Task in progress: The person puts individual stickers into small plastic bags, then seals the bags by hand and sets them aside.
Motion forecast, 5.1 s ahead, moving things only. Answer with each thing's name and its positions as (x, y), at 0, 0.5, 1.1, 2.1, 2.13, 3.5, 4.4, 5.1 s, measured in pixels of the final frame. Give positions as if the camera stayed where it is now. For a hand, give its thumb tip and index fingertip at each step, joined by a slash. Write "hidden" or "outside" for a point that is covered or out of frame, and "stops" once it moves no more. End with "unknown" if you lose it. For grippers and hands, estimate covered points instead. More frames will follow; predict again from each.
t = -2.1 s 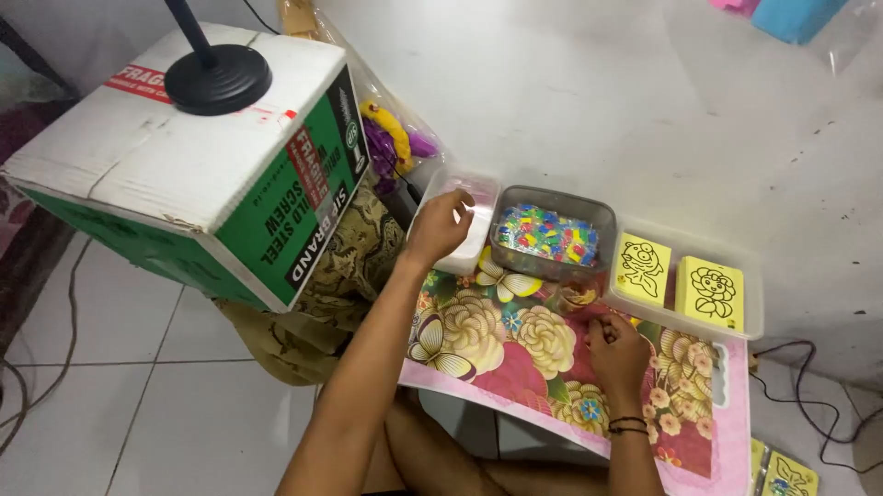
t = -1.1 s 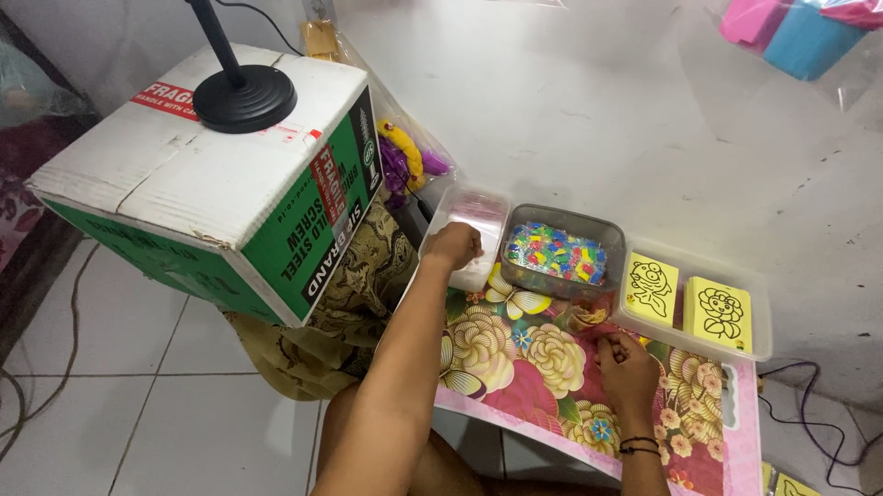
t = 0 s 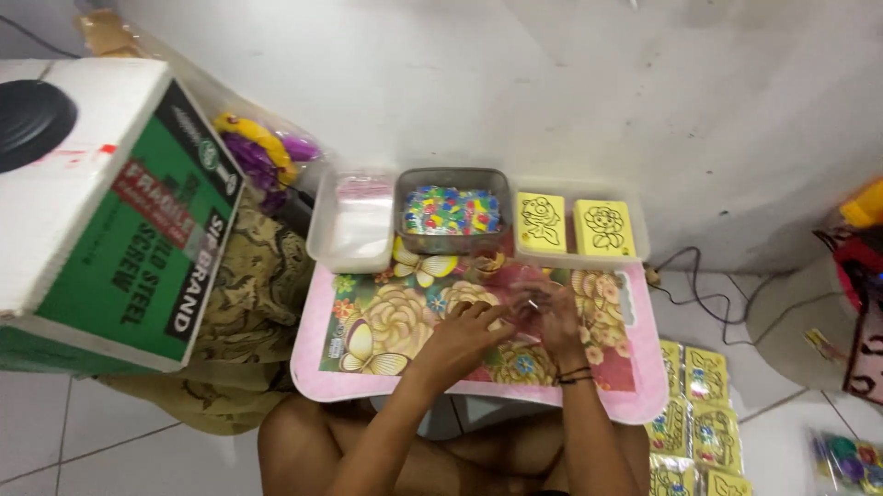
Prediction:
clear plastic bag: (508, 303) (501, 303) (490, 297) (490, 284) (490, 288) (491, 295) (490, 292) (497, 299)
left hand: (485, 340)/(512, 333) (470, 341)/(477, 328) (469, 312)/(477, 292) (448, 297)/(438, 264) (449, 297)/(437, 262) (446, 292)/(429, 265) (448, 291)/(432, 263) (456, 305)/(463, 293)
right hand: (563, 289)/(514, 284) (526, 296)/(516, 288) (528, 288)/(519, 284) (532, 278)/(524, 286) (531, 281)/(523, 286) (535, 282)/(535, 287) (540, 278)/(528, 301) (551, 273)/(522, 290)

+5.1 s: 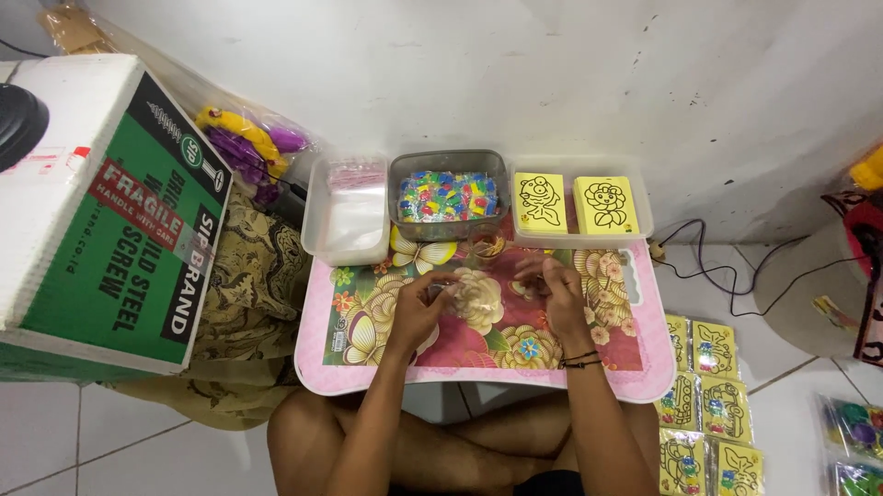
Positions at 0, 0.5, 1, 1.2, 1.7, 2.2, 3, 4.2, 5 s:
yellow fish sticker card: (539, 201) (539, 201) (539, 201) (539, 201) (547, 199) (553, 194) (548, 277) (559, 279) (537, 289)
left hand: (453, 293)/(459, 281) (455, 289)/(461, 280) (461, 288)/(463, 279) (461, 289)/(462, 279) (459, 288)/(457, 277) (460, 287)/(460, 282) (457, 290)/(456, 283) (455, 293)/(459, 288) (474, 306)/(475, 289)
right hand: (548, 256)/(519, 275) (540, 260)/(519, 280) (599, 253)/(584, 257) (617, 200)/(618, 202) (557, 216)/(588, 215) (568, 198)/(580, 193) (567, 283)/(593, 263) (577, 288)/(603, 282) (548, 292)/(576, 274)

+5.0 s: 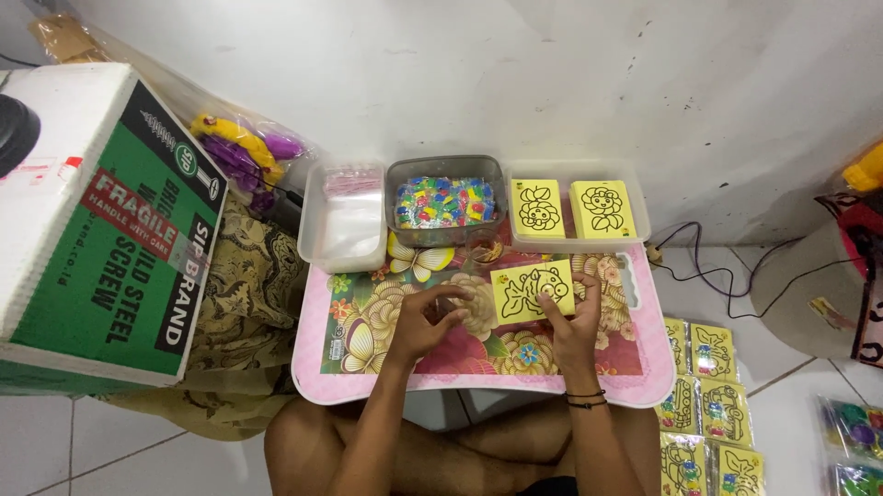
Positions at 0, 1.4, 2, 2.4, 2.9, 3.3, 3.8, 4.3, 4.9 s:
clear plastic bag: (499, 302) (484, 297) (486, 298) (481, 302) (489, 306) (489, 304) (482, 297) (475, 294) (482, 296)
yellow fish sticker card: (533, 292) (485, 298) (473, 300) (466, 303) (475, 306) (477, 304) (467, 298) stops
left hand: (469, 310)/(469, 293) (459, 311)/(456, 291) (458, 306)/(453, 275) (458, 306)/(455, 277) (466, 314)/(465, 289) (464, 311)/(461, 295) (457, 303)/(454, 289) (451, 295)/(443, 286) (451, 298)/(448, 282)
right hand: (543, 294)/(571, 276) (533, 300)/(527, 292) (525, 306)/(516, 295) (515, 312)/(512, 304) (511, 308)/(514, 303) (508, 307)/(511, 299) (549, 281)/(539, 286) (487, 204)/(484, 186) (430, 200)/(436, 200)

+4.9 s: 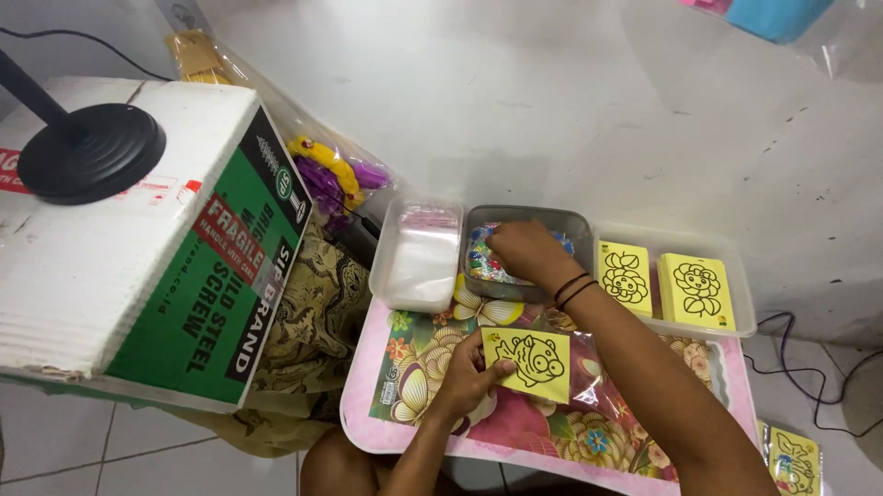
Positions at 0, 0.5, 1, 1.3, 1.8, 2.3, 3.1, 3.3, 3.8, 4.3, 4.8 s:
clear plastic bag: (546, 369) (546, 363) (537, 361) (539, 363) (537, 363) (537, 360) (542, 379) (545, 387) stops
yellow fish sticker card: (526, 364) (524, 360) (515, 359) (517, 361) (516, 364) (518, 360) (525, 376) (529, 383) stops
small multicolored packet: hidden (554, 258) (624, 359) (597, 369) (582, 363) (577, 363) (541, 371) (534, 392) (533, 366) (532, 368) (527, 364)
left hand: (514, 366)/(510, 344) (512, 365)/(509, 341) (507, 363)/(496, 350) (508, 366)/(497, 353) (508, 364)/(499, 350) (507, 362)/(500, 349) (514, 381)/(511, 359) (517, 391)/(515, 368) (511, 371)/(510, 373) (515, 375)/(517, 377) (515, 373)/(512, 382)
right hand: (501, 251)/(506, 252) (541, 258)/(535, 246) (654, 368)/(651, 362) (632, 376)/(628, 372) (616, 369)/(614, 363) (610, 367)/(606, 363) (559, 380)/(587, 343) (558, 398)/(558, 362) (547, 380)/(551, 373) (545, 378)/(550, 372) (545, 379)/(545, 367)

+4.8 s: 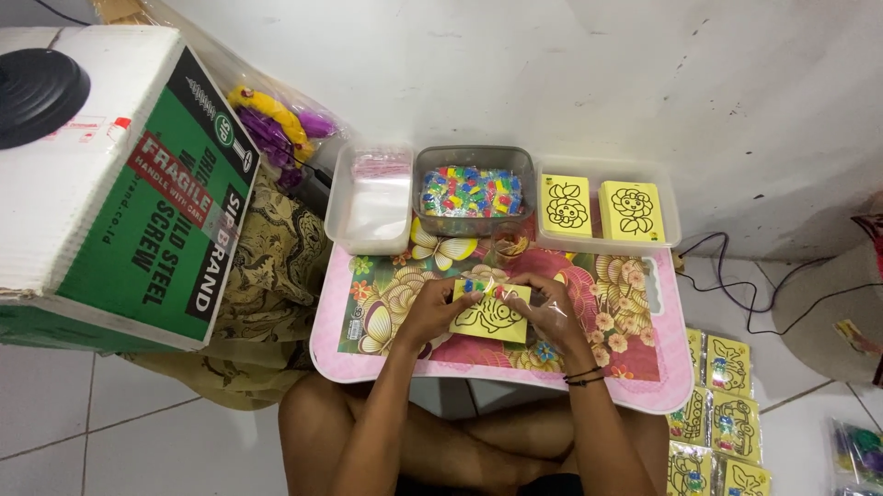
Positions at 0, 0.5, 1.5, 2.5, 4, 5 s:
clear plastic bag: (505, 310) (506, 309) (501, 306) (499, 305) (486, 279) (487, 282)
yellow fish sticker card: (490, 310) (491, 311) (481, 308) (481, 307) (467, 285) (467, 286)
small multicolored packet: (487, 288) (485, 290) (467, 285) (468, 284) (447, 267) (447, 267)
small thin stick: hidden hidden hidden (520, 256) (553, 284) (565, 280)
left hand: (477, 297)/(476, 307) (477, 299)/(471, 313) (467, 291)/(466, 301) (467, 291)/(468, 301) (447, 273)/(450, 282) (446, 273)/(450, 282)
right hand: (504, 298)/(504, 289) (503, 292)/(509, 286) (531, 271)/(517, 253) (530, 260)/(520, 258) (554, 291)/(552, 287) (563, 280)/(567, 273)

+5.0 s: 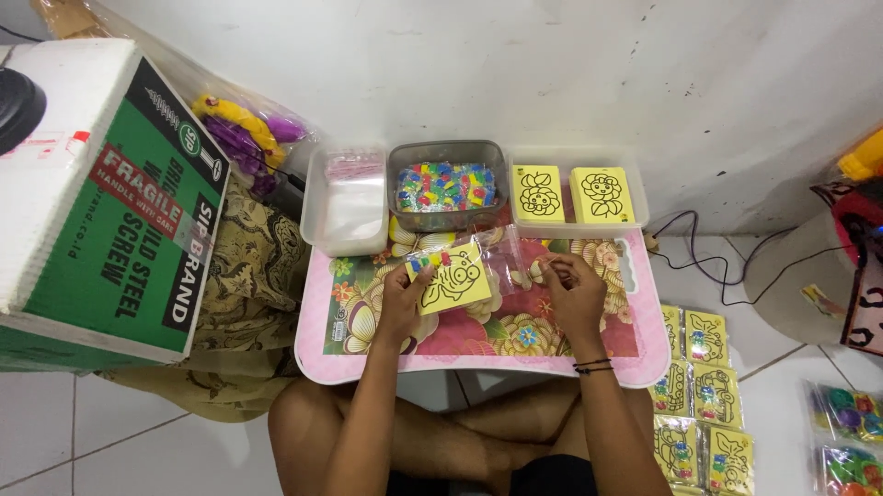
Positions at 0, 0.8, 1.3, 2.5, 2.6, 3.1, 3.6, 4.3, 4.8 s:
small multicolored packet: (429, 262) (434, 265) (442, 270) stops
small thin stick: (544, 265) (521, 273) (516, 276) hidden hidden hidden hidden hidden hidden
left hand: (428, 267)/(434, 276) (435, 269)/(437, 279) (442, 275)/(444, 285) (455, 291)/(449, 276) (455, 291)/(449, 276) (455, 291)/(449, 276) (452, 285)/(448, 274) stops
right hand: (542, 265)/(546, 258) (532, 279)/(527, 273) (511, 284)/(516, 280) (482, 297)/(482, 286) (487, 297)/(488, 285) (492, 291)/(493, 282) (493, 291)/(493, 280) (494, 289)/(488, 285) (573, 263)/(532, 239)

